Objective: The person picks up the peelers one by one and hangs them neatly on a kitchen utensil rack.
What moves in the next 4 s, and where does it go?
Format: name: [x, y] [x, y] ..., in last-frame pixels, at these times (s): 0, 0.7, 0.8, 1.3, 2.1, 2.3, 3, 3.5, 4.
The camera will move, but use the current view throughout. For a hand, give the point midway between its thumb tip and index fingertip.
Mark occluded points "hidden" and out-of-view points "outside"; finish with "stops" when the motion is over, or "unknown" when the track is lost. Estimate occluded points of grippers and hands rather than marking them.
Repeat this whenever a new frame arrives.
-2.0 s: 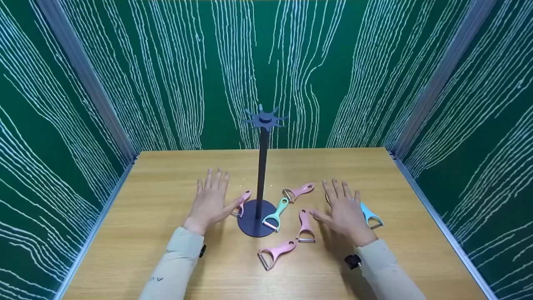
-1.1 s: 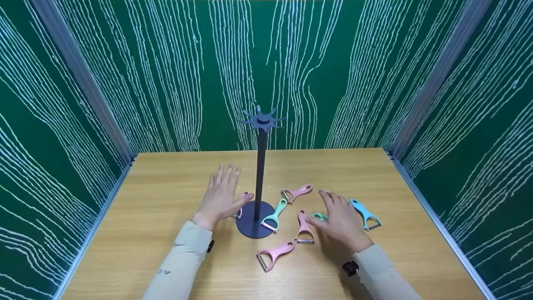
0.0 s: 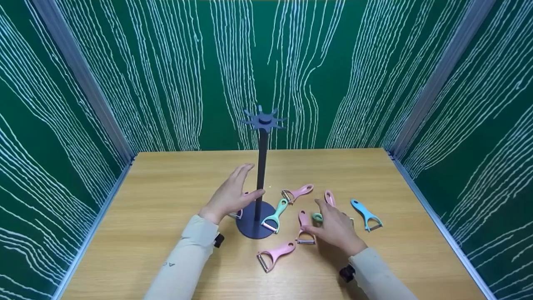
pink peeler: [304, 226] [304, 226] [304, 226] [304, 226] [303, 226] [303, 223] [304, 209] [305, 198] [304, 190]
right hand: [320, 212] [317, 216] [317, 217] [315, 218] [314, 219] [314, 217] [314, 201] [314, 191] [313, 184]

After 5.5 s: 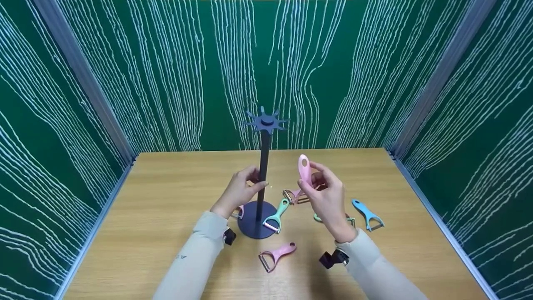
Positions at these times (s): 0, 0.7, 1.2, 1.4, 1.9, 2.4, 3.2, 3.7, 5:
pink peeler: [305, 177] [302, 172] [299, 166] [296, 164] [289, 159] [281, 154] [274, 153] [273, 153] [271, 150]
right hand: [314, 171] [311, 165] [307, 159] [306, 157] [298, 153] [290, 147] [283, 147] [284, 150] [306, 163]

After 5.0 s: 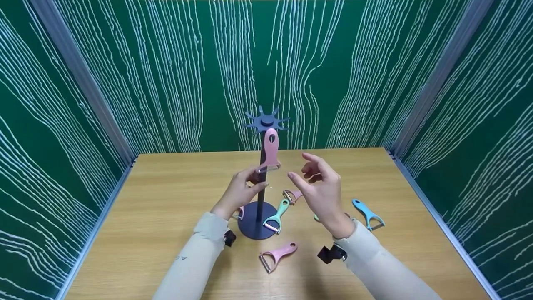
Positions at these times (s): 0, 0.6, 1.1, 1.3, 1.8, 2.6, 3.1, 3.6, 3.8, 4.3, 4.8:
right hand: [306, 163] [313, 168] [317, 172] [319, 173] [322, 176] [329, 185] [329, 193] [327, 201] [327, 205] [328, 211] [329, 216]

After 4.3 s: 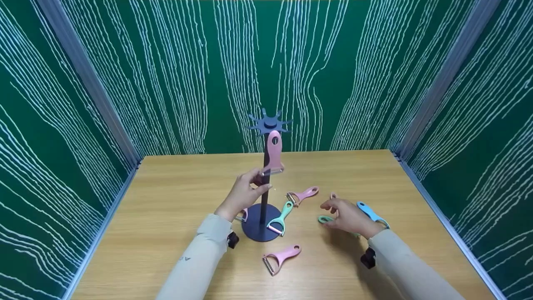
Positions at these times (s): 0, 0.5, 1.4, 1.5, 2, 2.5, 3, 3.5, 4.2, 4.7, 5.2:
mint green peeler: [331, 221] [331, 221] [328, 221] [328, 221] [332, 226] [328, 228] [322, 226] [317, 221] [309, 212] [308, 203] [309, 198]
right hand: [332, 213] [334, 218] [334, 222] [333, 222] [331, 223] [326, 220] [321, 217] [317, 213] [318, 208] [319, 203] [319, 195]

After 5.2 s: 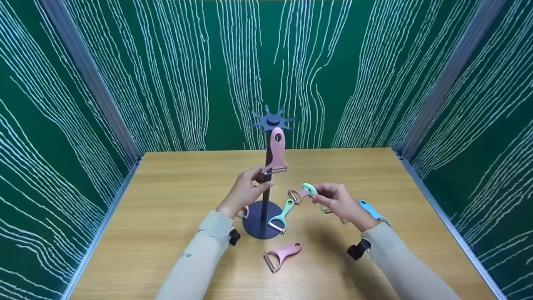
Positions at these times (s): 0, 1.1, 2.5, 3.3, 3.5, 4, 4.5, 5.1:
mint green peeler: [316, 196] [316, 185] [314, 170] [311, 156] [310, 152] [303, 148] [297, 150] [284, 154]
right hand: [321, 193] [321, 178] [321, 157] [319, 141] [318, 137] [311, 131] [306, 135] [297, 143]

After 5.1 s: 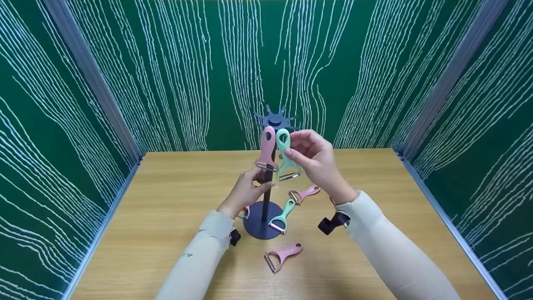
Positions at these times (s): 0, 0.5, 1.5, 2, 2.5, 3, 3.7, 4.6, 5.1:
right hand: [298, 144] [301, 147] [315, 166] [316, 178] [314, 190] [312, 200] [310, 213] [306, 229] [305, 239]

